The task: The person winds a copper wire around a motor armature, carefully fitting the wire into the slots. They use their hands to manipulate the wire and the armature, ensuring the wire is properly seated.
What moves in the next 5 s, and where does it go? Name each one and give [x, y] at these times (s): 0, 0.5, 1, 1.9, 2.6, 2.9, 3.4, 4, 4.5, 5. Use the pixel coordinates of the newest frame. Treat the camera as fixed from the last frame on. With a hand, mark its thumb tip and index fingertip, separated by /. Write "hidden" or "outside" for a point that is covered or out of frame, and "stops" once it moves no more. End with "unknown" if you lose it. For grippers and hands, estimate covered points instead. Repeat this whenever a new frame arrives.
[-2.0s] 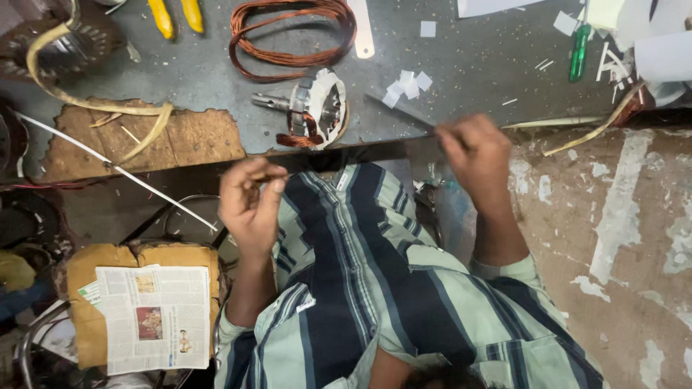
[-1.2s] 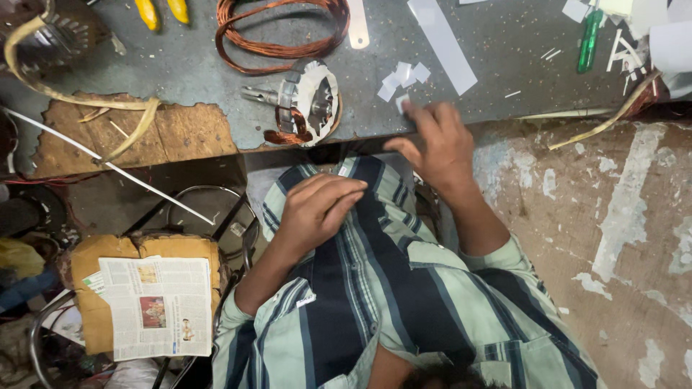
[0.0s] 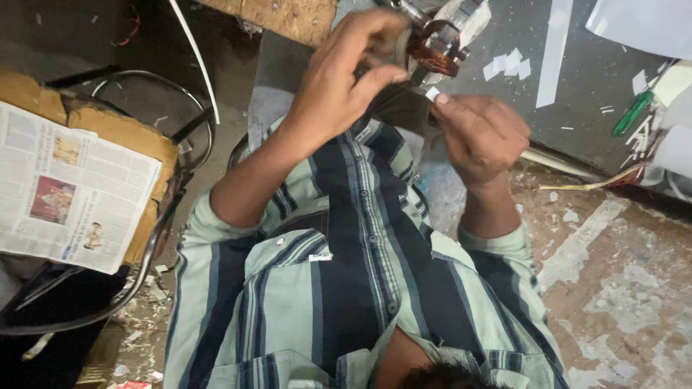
metal motor armature with white insulation: [449, 35] [443, 25] [438, 28] [437, 31] [437, 32] [433, 39] [437, 42] [438, 43] [438, 49] [443, 45]
small white insulation paper piece: [432, 94] [421, 95] [417, 83] [420, 69] hidden hidden hidden hidden hidden hidden
left hand: [398, 75]/[391, 40] [406, 52]/[411, 40] [414, 53]/[413, 37] [407, 57]/[412, 42] [400, 72]/[404, 62] [406, 87]/[412, 74] [403, 94]/[410, 82] [412, 114]/[417, 96] [419, 70]/[419, 49] [420, 71]/[428, 45]
right hand: [438, 107]/[440, 105] [433, 102]/[433, 99] [426, 90]/[426, 90] [428, 72]/[435, 70] [420, 83]/[455, 38] [432, 95]/[453, 42] [438, 96]/[456, 52] [433, 102]/[440, 96] [419, 112]/[425, 107] [405, 126]/[425, 108]

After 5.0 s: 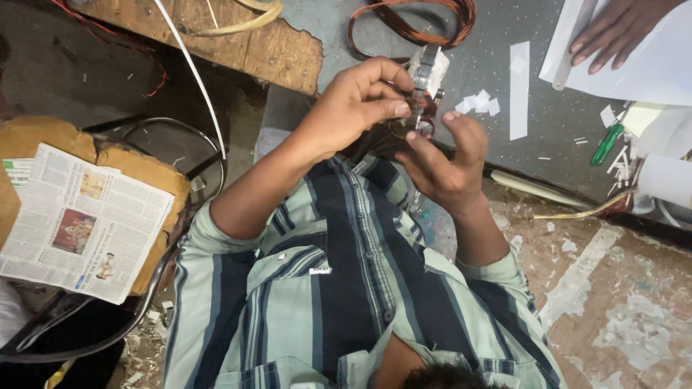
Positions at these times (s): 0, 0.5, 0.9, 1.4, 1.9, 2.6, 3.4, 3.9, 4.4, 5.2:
metal motor armature with white insulation: [425, 84] [425, 85] [427, 87] [438, 82] [445, 82] [447, 84] [436, 89] stops
left hand: [407, 106]/[413, 85] [404, 135]/[418, 88] [397, 127]/[403, 96] [405, 140]/[418, 90] [404, 110]/[403, 74] [409, 105]/[413, 86] [380, 98]/[407, 79] [403, 108]/[404, 83] [402, 104]/[413, 85] [373, 98]/[400, 82]
right hand: [399, 153]/[415, 136] [400, 165]/[423, 129] [412, 143]/[421, 113] [422, 121]/[432, 107] [429, 111]/[436, 100] [432, 103]/[435, 91] [436, 107]/[437, 94] [422, 113]/[432, 106] [426, 104]/[435, 94] [424, 111]/[434, 96]

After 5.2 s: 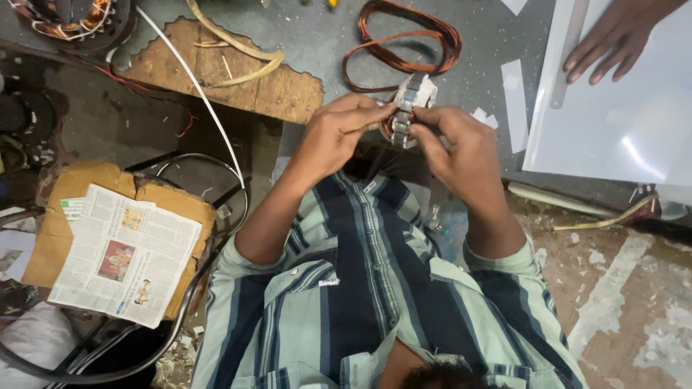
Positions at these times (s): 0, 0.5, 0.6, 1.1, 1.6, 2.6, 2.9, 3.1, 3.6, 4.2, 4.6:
small white insulation paper piece: hidden hidden hidden hidden hidden [415, 162] [402, 169] [404, 168] [425, 147] [415, 116] [414, 111]
left hand: [370, 121]/[392, 105] [390, 117]/[390, 105] [390, 122]/[390, 109] [378, 121]/[380, 109] [392, 118]/[397, 110] [390, 197]/[396, 180] [395, 174]/[398, 157] [395, 175]/[401, 156] [401, 151]/[402, 138] [395, 126]/[399, 113] [405, 128]/[402, 112]
right hand: [415, 130]/[423, 116] [408, 123]/[417, 118] [410, 124]/[418, 120] [411, 126]/[420, 123] [420, 123]/[431, 126] [420, 173]/[421, 164] [410, 175]/[413, 158] [409, 175]/[411, 160] [432, 150]/[435, 144] [424, 124]/[428, 118] [423, 118]/[427, 112]

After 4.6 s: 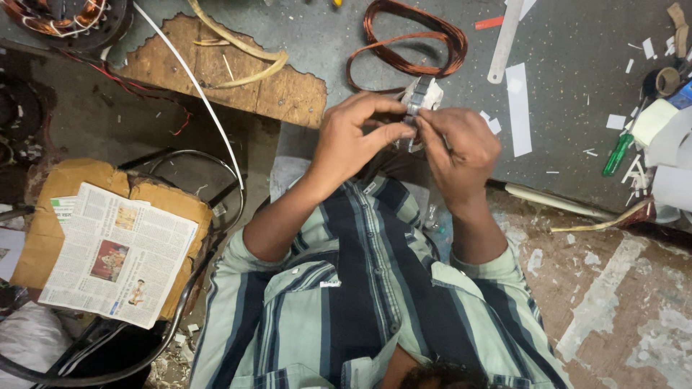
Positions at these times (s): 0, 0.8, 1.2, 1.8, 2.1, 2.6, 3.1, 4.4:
metal motor armature with white insulation: [416, 108] [408, 117] [412, 116] [413, 123] [408, 118] [407, 118] [403, 117] [402, 129]
left hand: [403, 127]/[400, 110] [388, 124]/[392, 113] [395, 131]/[406, 118] [393, 131]/[396, 107] [393, 136]/[395, 114] [398, 115]/[400, 114] [399, 122]/[398, 121] [392, 134]/[398, 119]
right hand: [422, 117]/[427, 111] [417, 129]/[422, 122] [428, 133]/[428, 124] [424, 136]/[427, 129] [417, 136]/[419, 128] [422, 121]/[430, 88] [420, 130]/[428, 92] [422, 142]/[433, 126]

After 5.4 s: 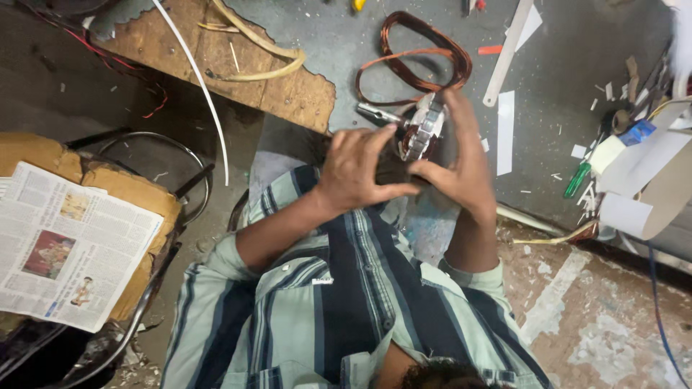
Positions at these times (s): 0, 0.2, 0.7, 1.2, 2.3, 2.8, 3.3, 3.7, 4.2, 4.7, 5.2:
metal motor armature with white insulation: [423, 128] [428, 124] [422, 121] [420, 121] [422, 117] [431, 122] [445, 146] [448, 131] [434, 138] [432, 145] [426, 152]
left hand: [408, 194]/[384, 131] [415, 168]/[390, 114] [396, 168]/[385, 98] [395, 111]/[407, 106] [405, 154]/[415, 101] [404, 143]/[417, 96] [393, 158]/[406, 118] [407, 137]/[429, 108] [410, 125]/[420, 120] [409, 130]/[422, 125] [421, 127]/[420, 119]
right hand: [418, 169]/[456, 103] [410, 156]/[444, 95] [409, 164]/[430, 116] [436, 117]/[439, 114] [437, 114]/[439, 107] [444, 131]/[456, 104] outside [465, 138]/[467, 123] [449, 136]/[454, 131] [449, 139]/[455, 133] [451, 145]/[449, 143]

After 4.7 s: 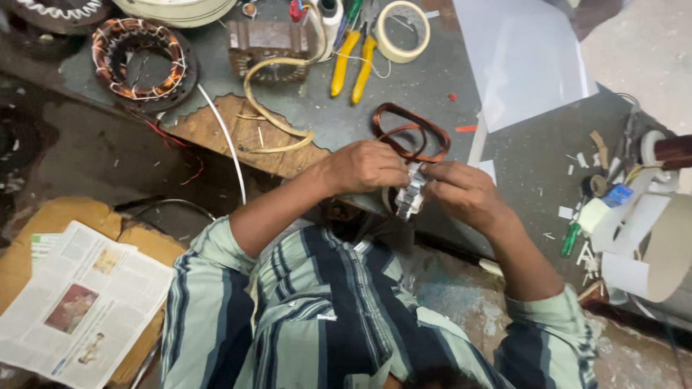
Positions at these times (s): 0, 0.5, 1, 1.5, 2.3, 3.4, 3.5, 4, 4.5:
metal motor armature with white insulation: [409, 191] [404, 197] [402, 198] [410, 181] [405, 183] [405, 178] stops
copper wire coil bundle: [410, 133] [410, 133] [410, 133] [410, 133] [410, 133] [406, 128] [392, 121] [399, 134] [400, 134]
left hand: [393, 184]/[403, 180] [402, 180]/[400, 174] [394, 198]/[406, 178] [385, 197]/[387, 184] [380, 188]/[382, 179] [369, 151]/[356, 118] [374, 159]/[359, 113] [353, 163]/[361, 124] [368, 178]/[364, 155]
right hand: [426, 191]/[429, 185] [428, 196]/[426, 193] [418, 201]/[417, 189] [414, 206]/[420, 197] [412, 201]/[414, 196] [387, 183]/[424, 135] [397, 148]/[409, 118] [432, 117]/[417, 122] [434, 132]/[432, 125]

